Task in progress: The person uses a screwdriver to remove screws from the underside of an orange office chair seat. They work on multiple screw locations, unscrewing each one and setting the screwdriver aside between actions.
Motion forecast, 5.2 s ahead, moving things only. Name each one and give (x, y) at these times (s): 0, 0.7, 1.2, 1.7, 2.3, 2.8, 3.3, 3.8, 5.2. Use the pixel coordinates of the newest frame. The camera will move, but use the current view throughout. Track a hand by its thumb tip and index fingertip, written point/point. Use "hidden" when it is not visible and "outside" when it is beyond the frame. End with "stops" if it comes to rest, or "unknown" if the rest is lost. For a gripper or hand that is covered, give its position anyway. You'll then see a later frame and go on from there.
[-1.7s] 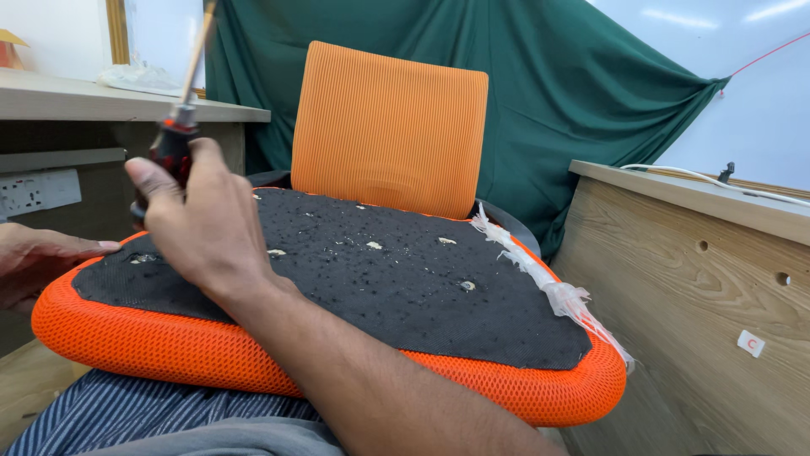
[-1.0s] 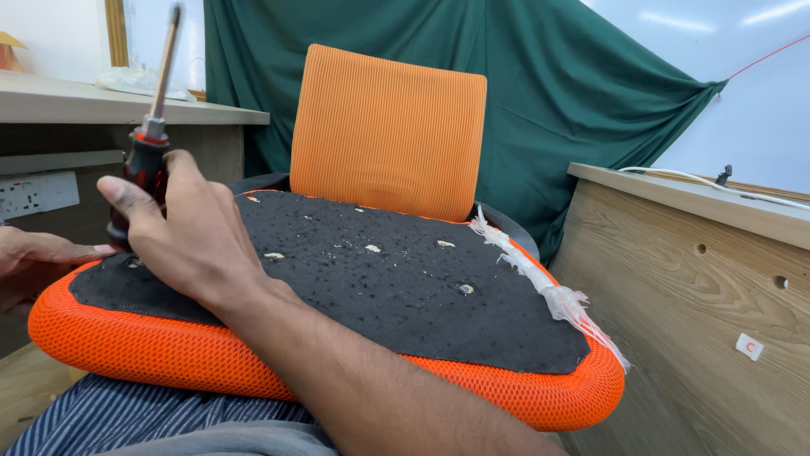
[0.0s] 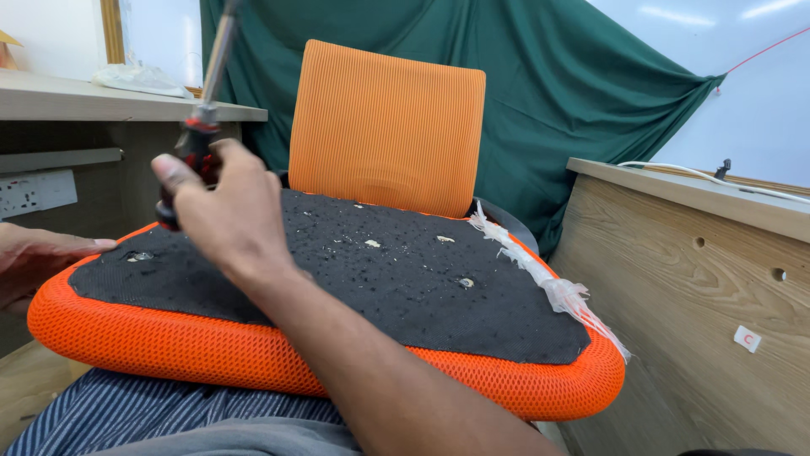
red and black screwdriver: (200, 127) (417, 185) (444, 224) (405, 202) (337, 174) (527, 219) (516, 218) (510, 217) (509, 214)
orange chair seat with black underside: (337, 284) (333, 301) stops
left hand: (106, 243)/(103, 284) (284, 237)/(268, 241) (360, 300)/(364, 280) (290, 260)/(303, 258) (236, 245)/(250, 244) (439, 277)/(447, 262) (436, 286)/(449, 271) (435, 286)/(446, 273) (430, 283)/(440, 275)
right hand: (161, 161)/(184, 176) (386, 203)/(396, 211) (408, 253)/(427, 251) (371, 232)/(381, 251) (313, 202)/(330, 217) (502, 237)/(521, 246) (490, 240)/(508, 247) (485, 240)/(500, 245) (481, 242)/(498, 246)

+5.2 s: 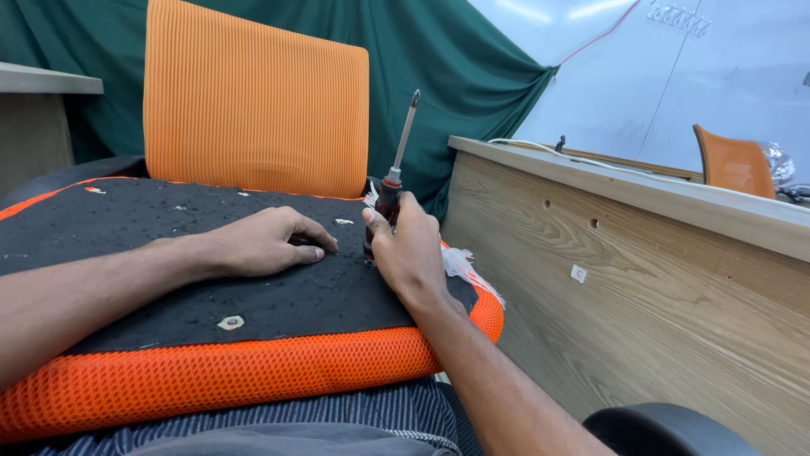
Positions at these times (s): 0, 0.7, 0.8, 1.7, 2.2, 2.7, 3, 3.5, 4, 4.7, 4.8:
red and black screwdriver: (391, 184) (401, 179) (398, 177) (340, 228) (358, 193) (347, 177) (348, 179) (361, 183) (332, 158) (292, 164) (304, 166)
orange chair seat with black underside: (210, 279) (210, 279) (210, 279) (210, 279) (210, 279) (210, 282) (210, 288) (213, 303) (203, 307) (212, 325) (215, 330)
left hand: (322, 257)/(333, 249) (320, 256)/(331, 249) (312, 244)/(327, 240) (324, 241)/(331, 223) (287, 235)/(281, 209) (78, 218)/(41, 226) (85, 226)/(48, 261) (71, 223)/(37, 259) (71, 230)/outside (166, 215)/(176, 222) (160, 214)/(162, 226)
right hand: (367, 212)/(385, 215) (373, 198)/(391, 212) (378, 200)/(393, 213) (382, 180)/(382, 188) (375, 114)/(395, 141) (339, 114)/(359, 126) (342, 121)/(363, 126) (353, 124)/(374, 126) (312, 94)/(326, 100) (271, 171)/(283, 176) (279, 170)/(295, 176)

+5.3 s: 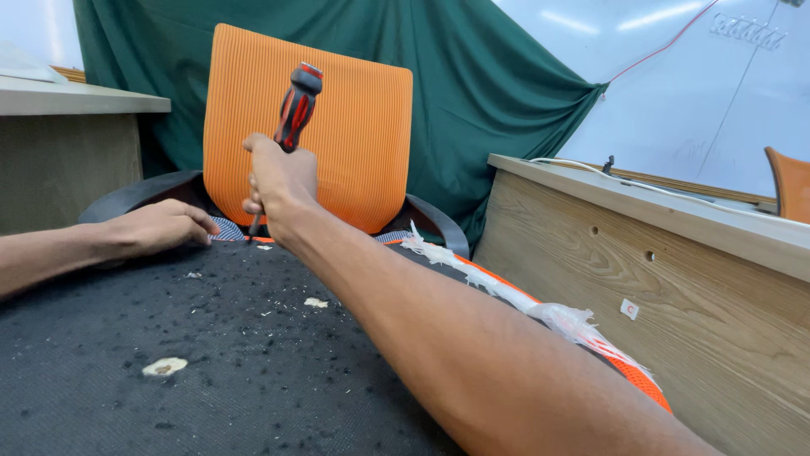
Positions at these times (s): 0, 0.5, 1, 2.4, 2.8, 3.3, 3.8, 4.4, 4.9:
red and black screwdriver: (281, 152) (240, 186) (238, 180) (303, 181) (321, 196) (307, 187) (308, 185) (284, 170) (274, 173)
left hand: (208, 236)/(219, 231) (186, 224)/(195, 235) (200, 251)/(208, 246) (243, 244)/(241, 241) (251, 246)/(256, 240) (253, 242)/(261, 227) (278, 235)/(277, 227) (273, 228)/(266, 221) (272, 222)/(273, 220)
right hand: (252, 144)/(261, 161) (205, 173)/(221, 203) (196, 166)/(215, 193) (287, 178)/(296, 190) (311, 178)/(322, 196) (288, 174)/(305, 190) (282, 178)/(310, 188) (270, 141)/(298, 149) (266, 148)/(266, 157)

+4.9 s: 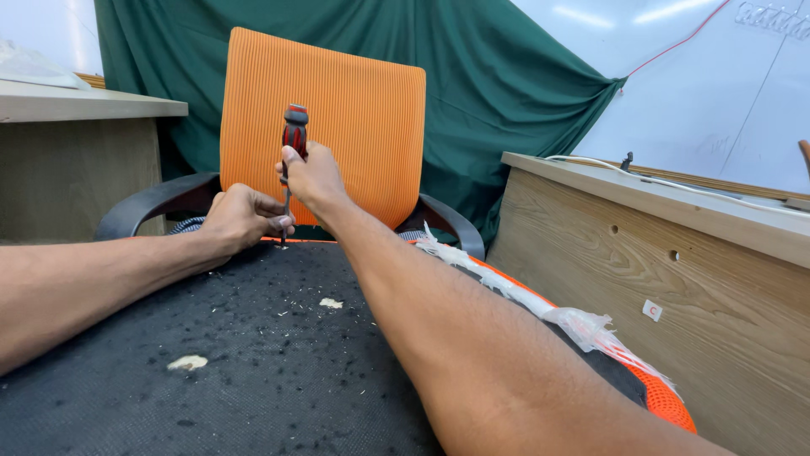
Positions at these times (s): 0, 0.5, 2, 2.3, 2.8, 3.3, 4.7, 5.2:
left hand: (289, 220)/(289, 219) (292, 219)/(299, 220) (292, 212)/(298, 204) (293, 215)/(285, 212) (288, 211)/(292, 209) (281, 243)/(280, 235) stops
right hand: (282, 146)/(282, 155) (298, 183)/(298, 178) (293, 157)/(307, 151) (282, 155)/(299, 151) (279, 160)/(296, 156) (298, 155)/(302, 159) (302, 128)/(306, 141) (296, 124)/(318, 125)

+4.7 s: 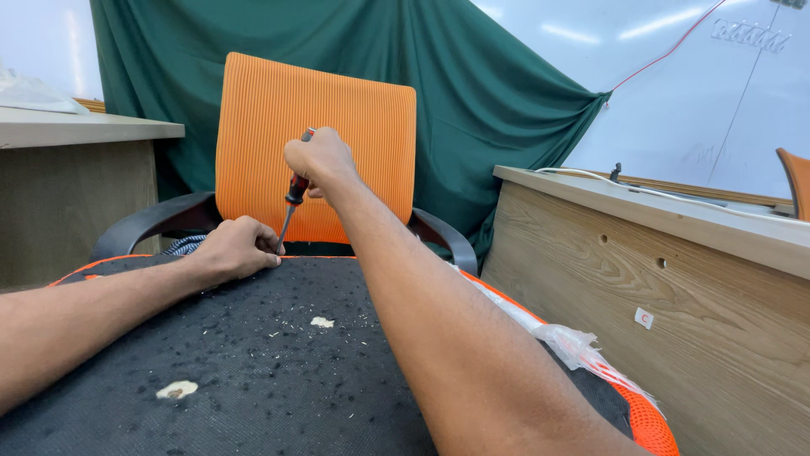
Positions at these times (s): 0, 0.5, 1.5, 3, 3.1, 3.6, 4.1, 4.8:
right hand: (297, 150)/(301, 163) (291, 148)/(312, 147) (292, 146)/(289, 128) (304, 152)/(310, 163) (284, 141)/(283, 151) (301, 150)/(316, 161) (305, 155)/(327, 168) (302, 151)/(322, 163)

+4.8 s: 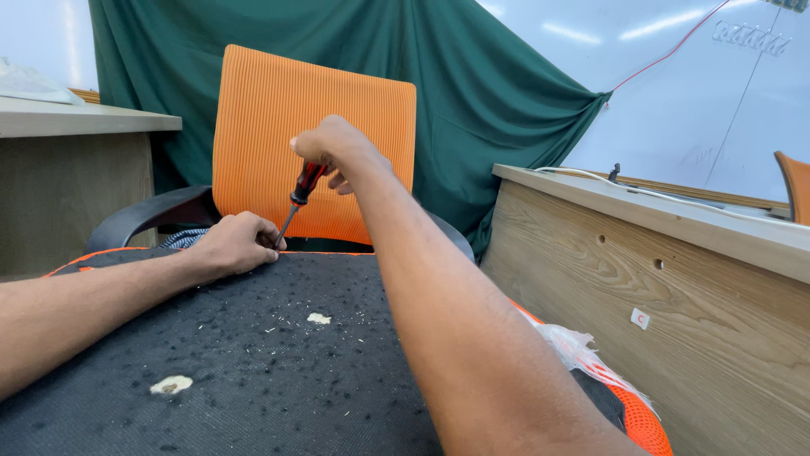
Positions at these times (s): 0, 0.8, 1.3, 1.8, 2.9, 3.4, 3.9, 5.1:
right hand: (300, 145)/(320, 159) (283, 140)/(319, 160) (280, 144)/(309, 164) (295, 159)/(298, 170) (280, 151)/(300, 165) (278, 150)/(275, 152) (283, 155)/(289, 157) (291, 156)/(299, 156)

